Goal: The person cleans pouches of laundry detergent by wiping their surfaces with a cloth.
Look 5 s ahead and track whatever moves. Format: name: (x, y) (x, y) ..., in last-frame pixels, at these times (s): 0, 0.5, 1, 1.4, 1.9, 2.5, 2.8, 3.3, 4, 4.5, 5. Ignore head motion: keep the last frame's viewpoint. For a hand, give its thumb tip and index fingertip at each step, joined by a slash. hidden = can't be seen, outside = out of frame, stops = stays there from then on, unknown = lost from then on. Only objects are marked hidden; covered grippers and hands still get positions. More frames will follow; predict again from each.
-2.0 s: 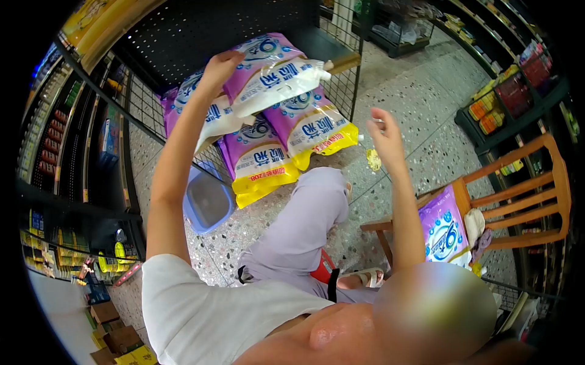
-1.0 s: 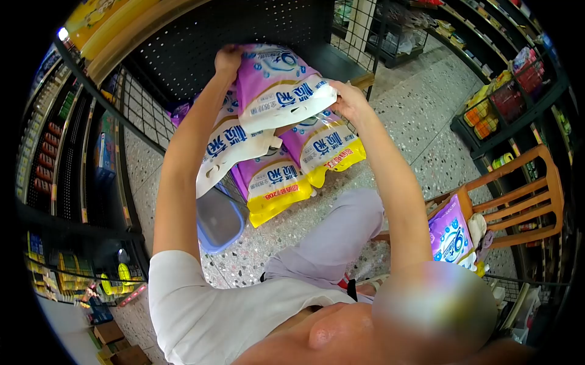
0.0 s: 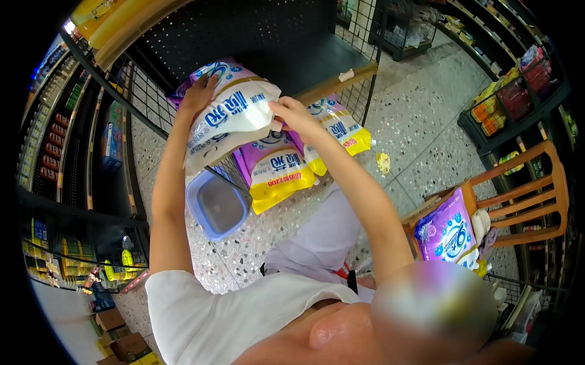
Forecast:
purple cloth: (490, 238) (490, 238) (490, 238) (490, 238) (490, 238) (492, 250) (474, 251) (465, 245) (463, 241) (422, 226) (427, 215)
left hand: (216, 76)/(204, 74) (240, 79)/(228, 70) (432, 165)/(434, 152) (464, 219)/(466, 212) (460, 198)/(461, 192) (472, 220)/(473, 214) (476, 238)/(476, 237) (472, 236)/(476, 234) (431, 218)/(420, 216) (409, 228)/(407, 230) (406, 230)/(404, 231)
right hand: (270, 103)/(269, 110) (344, 139)/(345, 132) (464, 231)/(466, 226) (474, 272)/(475, 269) (485, 243)/(493, 243) (506, 256)/(507, 249) (491, 250)/(488, 243) (465, 249)/(470, 238) (461, 239)/(472, 232) (416, 241)/(419, 224) (428, 221)/(428, 214)

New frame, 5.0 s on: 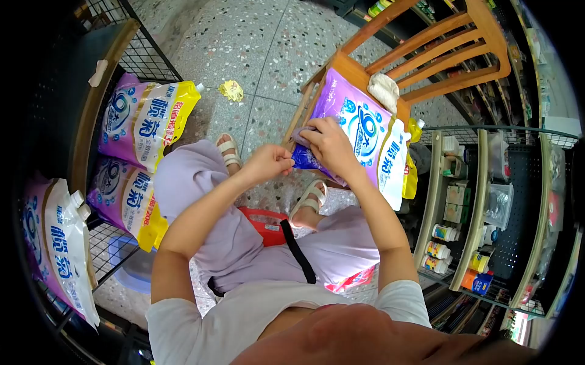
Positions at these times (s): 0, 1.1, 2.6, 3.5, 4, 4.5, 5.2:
purple cloth: (304, 136) (325, 85) (351, 81) (345, 129) (336, 163) (319, 192) (335, 177)
right hand: (311, 143)/(305, 135) (331, 93)/(325, 82) (353, 85)/(349, 75) (347, 142)/(344, 128) (336, 177)/(333, 164) (317, 204)/(314, 192) (316, 190)/(319, 180)

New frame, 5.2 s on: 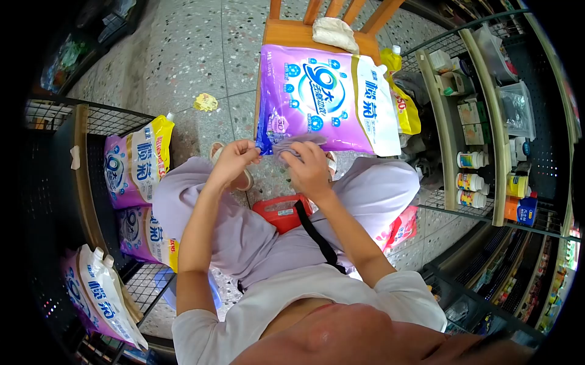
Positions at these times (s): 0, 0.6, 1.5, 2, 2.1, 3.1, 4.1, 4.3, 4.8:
purple cloth: (297, 144) (352, 156) (299, 79) (298, 53) (297, 50) (281, 45) (293, 59) (297, 77) (324, 112)
left hand: (258, 152)/(260, 154) (268, 147)/(267, 132) (301, 156)/(305, 135) stops
right hand: (290, 163)/(286, 154) (358, 169)/(354, 155) (308, 89)/(301, 75) (303, 53)/(294, 44) (302, 52)/(293, 44) (283, 45)/(274, 43) (297, 71)/(291, 57) (303, 90)/(296, 75) (320, 127)/(316, 110)

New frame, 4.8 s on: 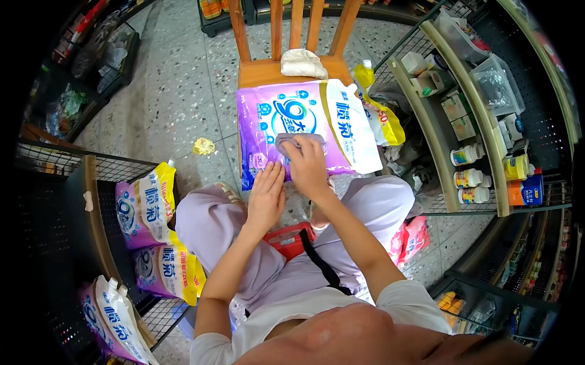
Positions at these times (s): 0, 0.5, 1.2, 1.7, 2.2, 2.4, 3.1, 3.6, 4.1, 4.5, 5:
purple cloth: (294, 142) (341, 149) (309, 147) (299, 122) (297, 96) (297, 91) (298, 81) (297, 81) (307, 115) (314, 142) (342, 150)
left hand: (281, 189)/(283, 168) (285, 187)/(284, 166) (307, 184)/(308, 165) stops
right hand: (293, 157)/(286, 142) (335, 163)/(332, 149) (313, 160)/(309, 144) (307, 132)/(301, 117) (303, 103)/(297, 88) (302, 96)/(297, 85) (297, 82)/(297, 78) (302, 87)/(297, 74) (312, 128)/(307, 111) (317, 157)/(315, 140) (342, 164)/(342, 148)

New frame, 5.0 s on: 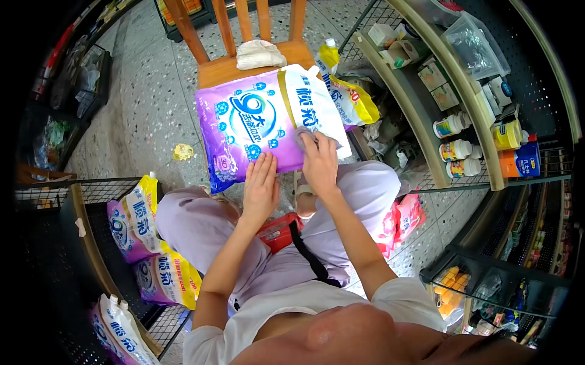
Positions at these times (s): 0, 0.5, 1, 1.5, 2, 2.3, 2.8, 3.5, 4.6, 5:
purple cloth: (306, 138) (341, 129) (317, 130) (287, 117) (284, 82) (284, 74) (283, 64) (301, 98) (340, 145) (328, 129)
left hand: (274, 180)/(274, 157) (275, 180)/(274, 157) (306, 177)/(306, 155) (303, 177)/(304, 159) (305, 178)/(304, 154) (305, 177)/(305, 154) (304, 177)/(305, 155) (305, 179)/(305, 155) (327, 171)/(328, 150) (324, 169)/(327, 149)
right hand: (308, 153)/(305, 136) (345, 141)/(343, 125) (327, 147)/(322, 127) (295, 128)/(287, 114) (289, 87)/(283, 76) (290, 76)/(283, 67) (289, 70)/(282, 59) (307, 110)/(301, 95) (345, 159)/(343, 142) (335, 138)/(332, 122)

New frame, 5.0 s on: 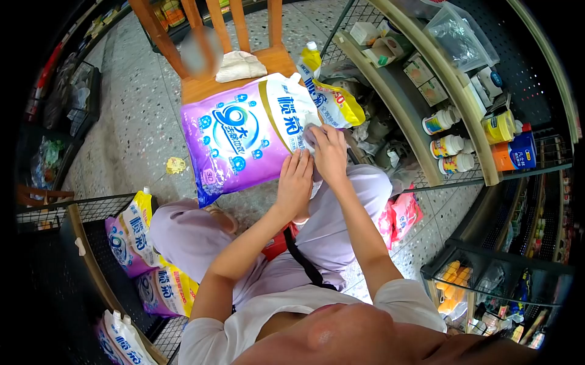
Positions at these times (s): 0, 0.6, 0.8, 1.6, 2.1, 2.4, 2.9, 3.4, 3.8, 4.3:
purple cloth: (312, 136) (304, 103) (300, 91) (315, 110) (326, 145) (314, 153) (287, 117) (281, 87) (283, 79) (286, 96)
right hand: (319, 145)/(315, 129) (310, 108)/(304, 97) (306, 94)/(301, 83) (322, 120)/(316, 105) (331, 157)/(326, 142) (324, 162)/(316, 147) (294, 125)/(286, 111) (286, 95)/(282, 83) (287, 84)/(283, 73) (292, 104)/(284, 91)

